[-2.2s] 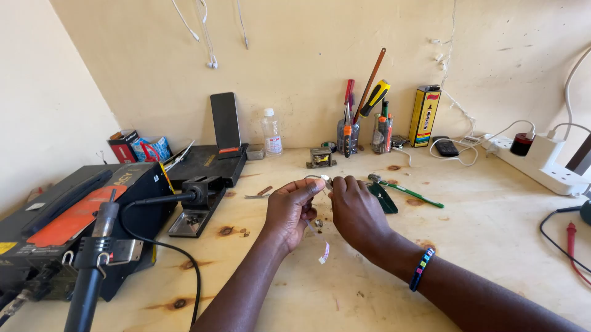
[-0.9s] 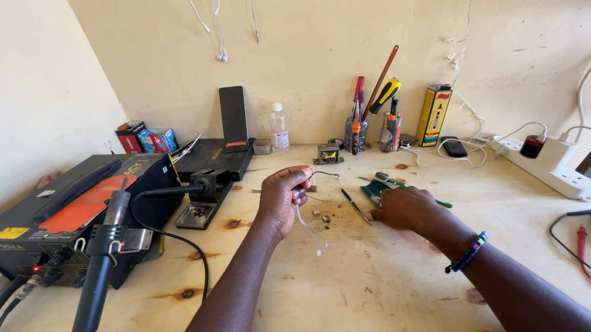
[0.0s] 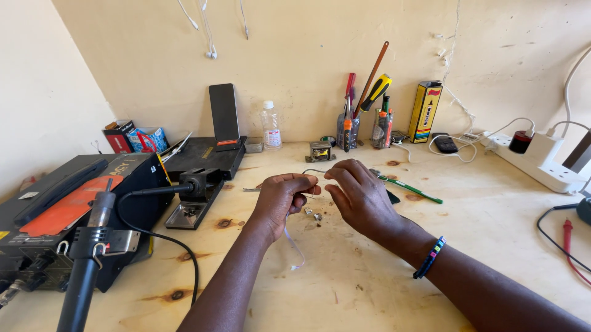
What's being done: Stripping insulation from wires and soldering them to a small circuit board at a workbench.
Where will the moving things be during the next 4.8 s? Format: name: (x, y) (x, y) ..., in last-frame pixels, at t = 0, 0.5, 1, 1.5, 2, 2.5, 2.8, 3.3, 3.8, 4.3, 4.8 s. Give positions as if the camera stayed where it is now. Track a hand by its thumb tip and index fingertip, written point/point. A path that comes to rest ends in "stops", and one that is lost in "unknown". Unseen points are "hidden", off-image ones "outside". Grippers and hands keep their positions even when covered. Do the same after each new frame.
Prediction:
right hand: (328, 185)/(325, 175) (328, 186)/(326, 186) (330, 194)/(331, 189) (316, 189)/(318, 188) (323, 192)/(315, 199) (315, 190)/(316, 185) (325, 188)/(320, 198) (315, 194)/(310, 181) (326, 184)/(323, 193) (329, 176)/(323, 194) (321, 188)/(316, 183)

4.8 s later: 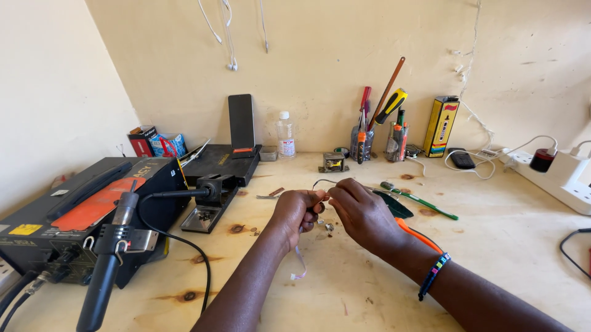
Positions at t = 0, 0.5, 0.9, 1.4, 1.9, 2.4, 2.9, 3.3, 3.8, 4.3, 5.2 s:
thin wire cable with white connector: (310, 205) (314, 205) (310, 204) (311, 205) (320, 218) (312, 214) (312, 213) (312, 214) (307, 209) (301, 216) (303, 205)
left hand: (322, 193)/(326, 197) (332, 191)/(331, 195) (320, 189)/(322, 194) (325, 192)/(327, 197) (342, 196)/(342, 196) (331, 195)/(332, 195) (332, 195)/(334, 198) (335, 194)/(335, 195) (323, 189)/(324, 190) (326, 194)/(325, 196) (318, 183)/(322, 191)
right hand: (333, 199)/(328, 194) (340, 185)/(342, 198) (350, 182)/(347, 203) (335, 197)/(333, 197) (351, 179)/(355, 198) (354, 184)/(350, 178) (340, 193)/(337, 197) (344, 188)/(341, 204) (358, 181)/(351, 198) (332, 200)/(336, 191) (333, 214)/(335, 220)

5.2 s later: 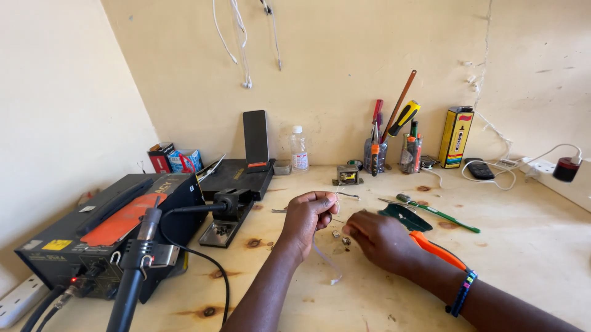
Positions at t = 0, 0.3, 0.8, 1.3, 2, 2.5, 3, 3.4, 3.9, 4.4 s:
thin wire cable with white connector: (319, 219) (322, 220) (328, 224) (327, 227) (328, 224) (330, 226) (322, 226) stops
orange-handled cutting pliers: (432, 249) (432, 249) (432, 249) (432, 249) (432, 249) (432, 249) (420, 257) (386, 211) (390, 208) (394, 218)
left hand: (334, 198)/(337, 205) (331, 200)/(342, 203) (344, 204)/(347, 205) (345, 209)/(346, 209) (338, 200)/(340, 203) (342, 208)/(341, 211) (332, 210)/(330, 214) (331, 208)/(330, 213) stops
right hand: (348, 228)/(351, 234) (344, 227)/(350, 232) (352, 217)/(350, 212) (350, 222)/(347, 220) (352, 219)/(351, 223) (367, 206)/(373, 207) (404, 249)/(410, 235) (385, 216)/(385, 202) (389, 211)/(386, 196) (395, 209)/(390, 190)

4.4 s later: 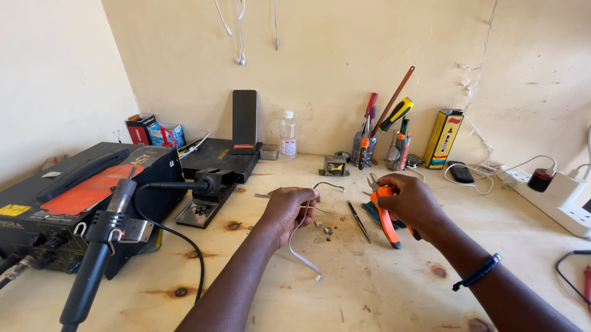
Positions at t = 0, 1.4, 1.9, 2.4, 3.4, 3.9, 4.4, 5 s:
thin wire cable with white connector: (306, 211) (313, 212) (319, 211) (312, 217) (316, 211) (317, 220) (319, 219) (326, 209)
orange-handled cutting pliers: (388, 210) (352, 217) (353, 206) (351, 209) (354, 203) (349, 203) (350, 199) (353, 205)
left hand: (318, 195)/(316, 201) (316, 184)/(320, 187) (325, 189)/(329, 190) (329, 190)/(328, 192) (329, 186)/(327, 189) (331, 187)/(333, 188) (336, 190)/(333, 192) (342, 190)/(337, 189)
right hand: (382, 203)/(379, 185) (356, 223)/(344, 208) (352, 217)/(341, 188) (351, 213)/(345, 198) (337, 211)/(341, 195) (353, 206)/(345, 194) (352, 205)/(347, 194) (346, 211)/(347, 197)

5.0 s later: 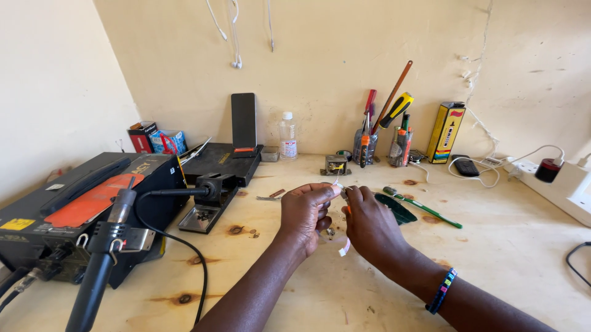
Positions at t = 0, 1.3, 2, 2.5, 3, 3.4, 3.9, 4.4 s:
thin wire cable with white connector: (326, 210) (318, 213) (304, 205) (308, 205) (316, 211) (317, 209) (310, 209) (314, 212)
orange-handled cutting pliers: (349, 207) (383, 193) (398, 228) (434, 239) stops
left hand: (341, 190)/(337, 190) (331, 182)/(327, 184) (304, 178)/(317, 182) (315, 181)/(324, 184) (335, 192)/(342, 199) (339, 198)/(340, 199) (324, 194)/(327, 200) (334, 198)/(335, 202)
right hand: (347, 210)/(347, 196) (366, 195)/(374, 185) (382, 225)/(398, 218) (374, 208)/(386, 196) (350, 192)/(343, 188) (348, 196)/(347, 200) (352, 198)/(348, 196) (339, 197)/(340, 198)

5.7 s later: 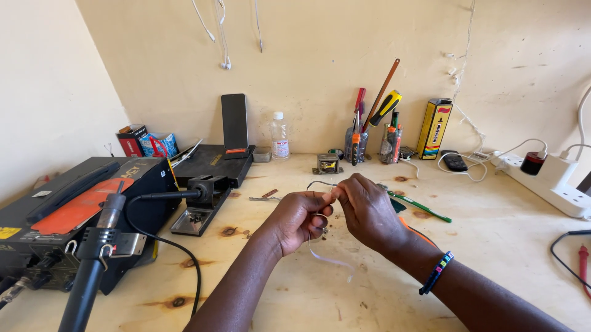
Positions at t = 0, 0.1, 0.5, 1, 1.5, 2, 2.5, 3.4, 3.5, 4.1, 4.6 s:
right hand: (334, 190)/(340, 195) (335, 184)/(344, 193) (336, 181)/(348, 210) (330, 199)/(327, 188) (333, 188)/(340, 195) (339, 178)/(346, 212) (337, 197)/(329, 181) (336, 193)/(337, 198) (336, 191)/(339, 198) (347, 173)/(343, 207) (336, 201)/(325, 189)

